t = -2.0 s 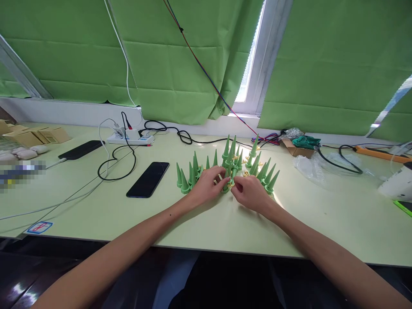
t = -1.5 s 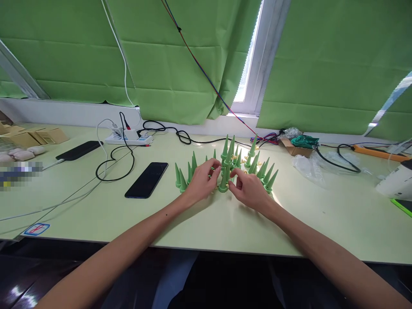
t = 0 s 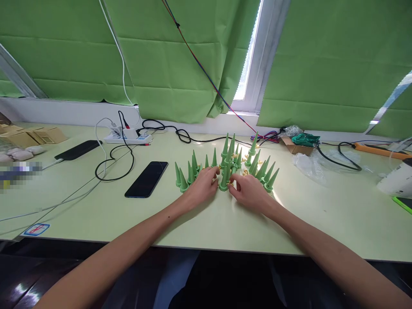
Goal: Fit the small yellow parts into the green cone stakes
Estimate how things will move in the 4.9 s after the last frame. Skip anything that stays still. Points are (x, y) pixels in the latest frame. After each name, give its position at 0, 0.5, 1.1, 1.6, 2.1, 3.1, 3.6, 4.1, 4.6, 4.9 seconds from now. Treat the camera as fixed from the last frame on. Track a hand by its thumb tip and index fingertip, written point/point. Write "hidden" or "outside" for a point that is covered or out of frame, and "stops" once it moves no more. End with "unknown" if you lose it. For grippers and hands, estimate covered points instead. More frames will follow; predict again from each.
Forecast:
left hand: (215, 180)/(221, 179) (215, 176)/(225, 175) (219, 177)/(223, 181) (218, 174)/(224, 180) (219, 173)/(222, 181) (217, 164)/(224, 158) (225, 172)/(235, 161) (227, 176)/(238, 164) (228, 176)/(226, 164) (232, 186)/(226, 181)
right hand: (231, 186)/(231, 186) (231, 185)/(231, 187) (231, 186)/(230, 188) (231, 186)/(231, 190) (231, 186)/(232, 191) (226, 183)/(230, 186) (234, 170)/(234, 160) (236, 169)/(234, 168) (241, 164)/(242, 166) (240, 165)/(241, 166)

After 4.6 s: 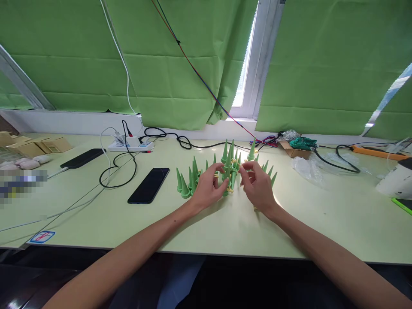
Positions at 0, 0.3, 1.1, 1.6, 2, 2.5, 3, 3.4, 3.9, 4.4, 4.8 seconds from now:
green cone stake: (225, 186) (224, 184) (224, 185) (222, 183) (220, 180) (220, 181) (221, 182) stops
small yellow part: (230, 190) (231, 190) (234, 182) (231, 178) (229, 174) (230, 176) (231, 177) (230, 179) stops
left hand: (228, 180)/(227, 169) (232, 191)/(227, 185) (232, 185)/(236, 182) (229, 182)/(233, 178) (226, 177)/(229, 175) (228, 179)/(231, 177) (229, 180)/(232, 179) stops
right hand: (240, 169)/(241, 171) (240, 170)/(240, 170) (239, 171)/(242, 172) (238, 173)/(239, 173) (238, 173)/(237, 175) (235, 176)/(233, 177) (233, 177)/(232, 179) (233, 176)/(233, 181) (232, 176)/(240, 187) (233, 174)/(237, 184) (232, 177)/(237, 184)

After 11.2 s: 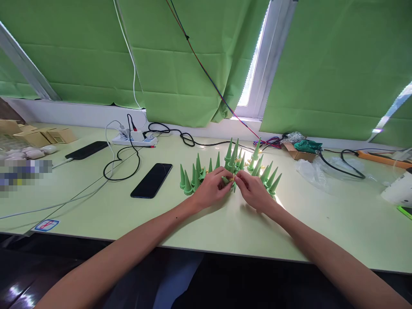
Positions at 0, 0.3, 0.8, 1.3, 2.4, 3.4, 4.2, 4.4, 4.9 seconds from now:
left hand: (233, 182)/(233, 182) (231, 183)/(233, 182) (231, 184)/(236, 181) (232, 182)/(234, 182) (233, 185)/(237, 183) (232, 182)/(234, 182) (231, 187)/(234, 182) (232, 189)/(232, 188) (235, 192)/(236, 183)
right hand: (236, 177)/(241, 186) (236, 177)/(241, 186) (236, 176)/(245, 187) (236, 176)/(239, 185) (236, 175)/(245, 190) (242, 169)/(248, 184) (232, 183)/(234, 183) stops

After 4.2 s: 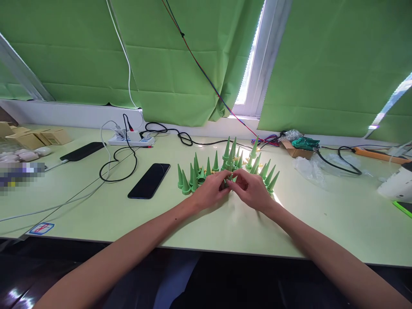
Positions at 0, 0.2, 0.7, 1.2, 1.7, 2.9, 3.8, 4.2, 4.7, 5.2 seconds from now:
green cone stake: (228, 180) (228, 182) (230, 182) (235, 180) (239, 180) (242, 178) stops
green cone stake: (233, 183) (233, 183) (233, 183) (233, 183) (233, 183) (233, 183) (233, 183) (233, 183) (237, 176) (238, 175)
left hand: (229, 186)/(232, 181) (230, 188)/(230, 187) (234, 191)/(234, 182) (232, 189)/(228, 181) (222, 177)/(224, 175) (222, 176)/(220, 166) (222, 172)/(222, 163) (229, 183)/(234, 179) (231, 186)/(235, 185) (229, 187)/(235, 185)
right hand: (230, 182)/(232, 182) (231, 181)/(233, 185) (233, 181)/(237, 186) (240, 173)/(243, 177) (241, 171)/(242, 173) (245, 168)/(245, 166) (235, 188)/(238, 190) (237, 187)/(239, 192) stops

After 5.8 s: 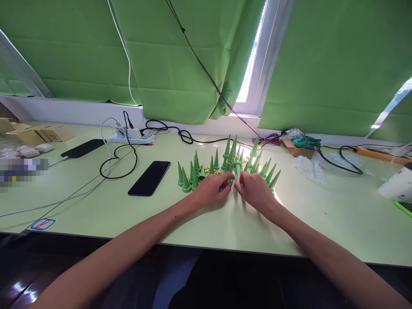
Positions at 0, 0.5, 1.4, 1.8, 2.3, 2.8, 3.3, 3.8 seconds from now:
green cone stake: (245, 169) (245, 169) (245, 169) (245, 169) (238, 175) (239, 169) (237, 167) (236, 168)
green cone stake: (238, 170) (239, 170) (233, 185) (230, 181) (228, 180) (229, 181) (232, 183) (235, 179)
left hand: (229, 185)/(234, 183) (232, 189)/(235, 192) (235, 191)/(233, 191) (233, 188)/(230, 188) (232, 186)/(229, 187) (233, 187)/(228, 190) (236, 190)/(230, 191) (238, 187)/(234, 187)
right hand: (240, 180)/(242, 186) (247, 180)/(252, 187) (245, 173)/(253, 182) (246, 162)/(247, 165) (249, 160)/(249, 167) (247, 155)/(246, 161) (241, 151)/(242, 156) (241, 150)/(242, 153)

